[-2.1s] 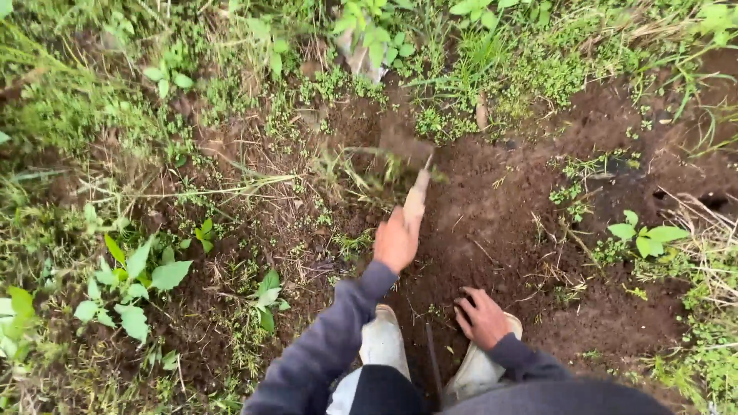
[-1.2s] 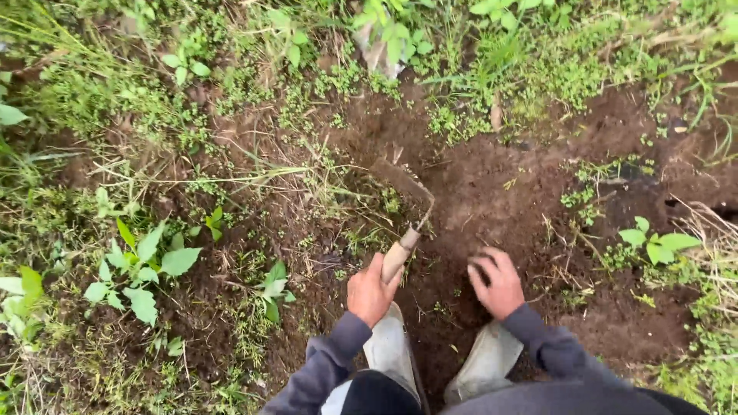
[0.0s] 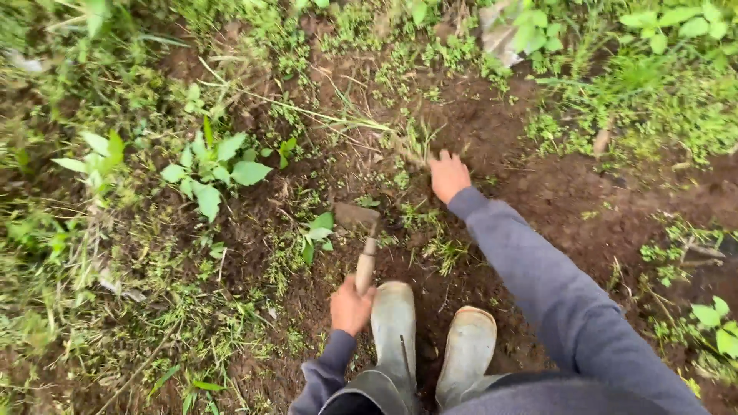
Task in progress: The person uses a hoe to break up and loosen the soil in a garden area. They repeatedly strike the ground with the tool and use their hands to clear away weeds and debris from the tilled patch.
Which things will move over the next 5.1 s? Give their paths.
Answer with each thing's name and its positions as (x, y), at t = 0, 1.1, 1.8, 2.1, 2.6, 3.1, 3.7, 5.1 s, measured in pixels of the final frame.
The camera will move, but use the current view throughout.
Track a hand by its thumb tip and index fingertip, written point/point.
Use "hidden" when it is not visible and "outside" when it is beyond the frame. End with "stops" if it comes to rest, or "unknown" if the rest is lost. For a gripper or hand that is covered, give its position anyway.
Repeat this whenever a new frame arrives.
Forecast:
small hand hoe with wooden handle: (369, 244) (378, 275) (397, 240) (396, 253) (426, 241) (428, 225) (409, 239) (528, 216)
clump of grassy weeds: (413, 144) (292, 223) hidden hidden hidden hidden hidden hidden
left hand: (373, 290)/(366, 285) (389, 288)/(376, 292) (404, 278)/(397, 289) (395, 288)/(383, 290) (439, 268)/(431, 251) (479, 254)/(476, 242) (412, 273)/(395, 272) (508, 237)/(489, 223)
right hand: (439, 177)/(428, 159) (347, 269)/(335, 210) (465, 264)/(451, 248) (518, 328)/(492, 295) (531, 298)/(526, 279) (473, 302)/(464, 294) (434, 318)/(434, 297) (425, 331)/(430, 324)

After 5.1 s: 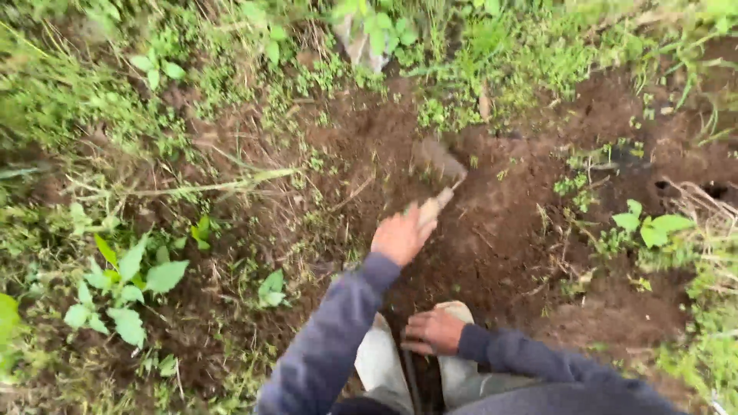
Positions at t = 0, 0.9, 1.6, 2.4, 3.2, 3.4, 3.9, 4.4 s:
small hand hoe with wooden handle: (444, 194) (312, 145) (348, 209) (285, 284) (283, 277) (287, 289) (304, 300) (336, 237)
long pale green grass stalk: (240, 183) (189, 148) (223, 175) (258, 202) (312, 211) (305, 231) (250, 208) hidden
left hand: (434, 220)/(415, 213) (329, 179)/(320, 188) (362, 236)/(358, 246) (309, 314)/(321, 316) (306, 299)/(318, 311) (308, 312)/(317, 322) (325, 329)/(326, 333) (350, 273)/(338, 275)
right hand: (402, 340)/(405, 329) (402, 327)/(403, 320) (400, 327)/(401, 321) (284, 188)/(288, 193) (340, 242)/(339, 222) (374, 297)/(332, 245) (288, 249)/(275, 240) (393, 303)/(392, 296)

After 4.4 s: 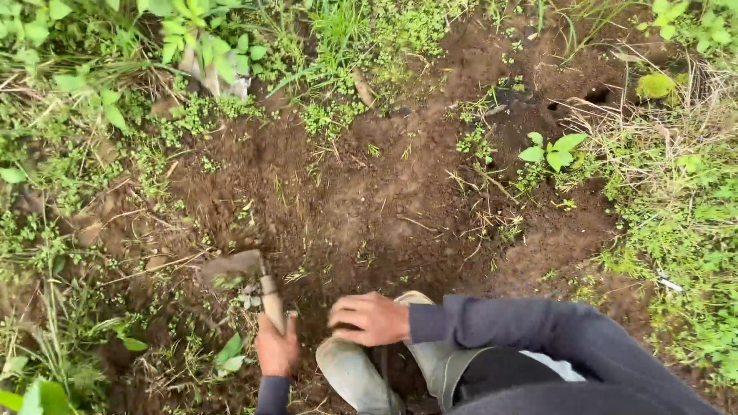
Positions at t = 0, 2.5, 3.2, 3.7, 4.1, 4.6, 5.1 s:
small hand hoe with wooden handle: (266, 285) (205, 203) (203, 193) (182, 155) outside (214, 112) (255, 34)
crumpled grey-white plastic scrap: (216, 71) (216, 71) (216, 71) (216, 71) (210, 93) (203, 119) (168, 149)
left hand: (293, 315)/(283, 320) (220, 227)/(201, 221) (214, 223)/(195, 226) (165, 184)/(147, 191) (259, 31)/(247, 21) (209, 133)/(198, 140) (244, 60)/(234, 71)
right hand: (333, 337)/(332, 329) (362, 221)/(369, 221) (362, 170)/(371, 167) (286, 92)/(299, 96) outside (336, 35)/(340, 38) (289, 56)/(292, 58)

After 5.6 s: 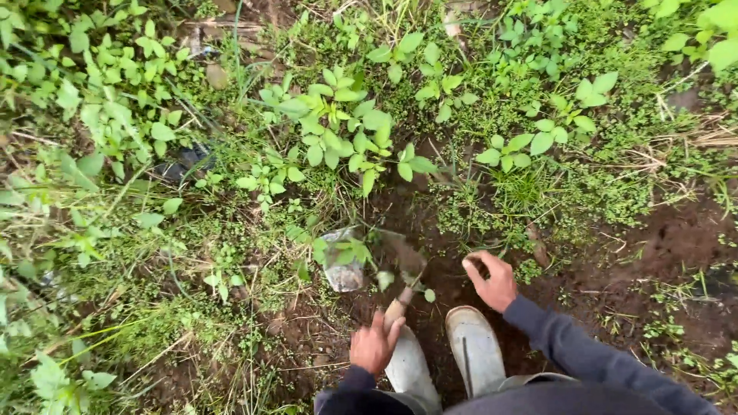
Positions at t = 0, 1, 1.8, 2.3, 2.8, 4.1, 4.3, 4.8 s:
small hand hoe with wooden handle: (406, 292) (387, 192) (394, 245) (389, 235) (406, 247) (476, 230) (420, 295) (577, 228)
broad-leaved green weed plant: (337, 124) (334, 207) (318, 218) stops
small leafy green sprig: (409, 164) (405, 191) (412, 184) stops
left hand: (403, 323)/(382, 315) (389, 226)/(378, 224) (391, 272)/(384, 275) (404, 277)/(397, 277) (411, 286)/(401, 285) (464, 268)/(446, 256) (415, 320)/(398, 307) (546, 249)/(529, 239)
right hand: (467, 267)/(466, 258) (445, 310)/(445, 303) (442, 307)/(444, 304) unknown

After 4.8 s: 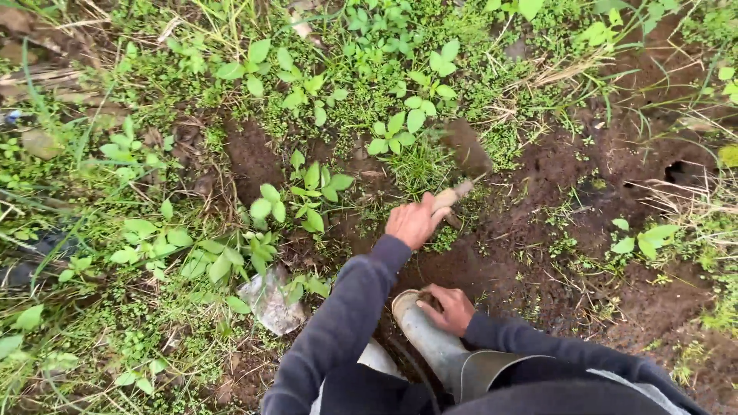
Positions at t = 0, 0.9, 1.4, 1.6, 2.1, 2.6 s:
small hand hoe with wooden handle: (462, 187) (496, 206) (478, 216) (426, 236) (511, 186) (481, 214)
left hand: (444, 214)/(428, 209) (466, 225)/(452, 206) (465, 240)/(444, 232) (419, 264)/(396, 253) (500, 213)/(473, 200) (470, 239)/(446, 235)
right hand: (418, 302)/(420, 292) (396, 321)/(398, 310) (392, 327)/(387, 319) (388, 327)/(386, 313) (393, 327)/(393, 312) (390, 322)/(390, 310)

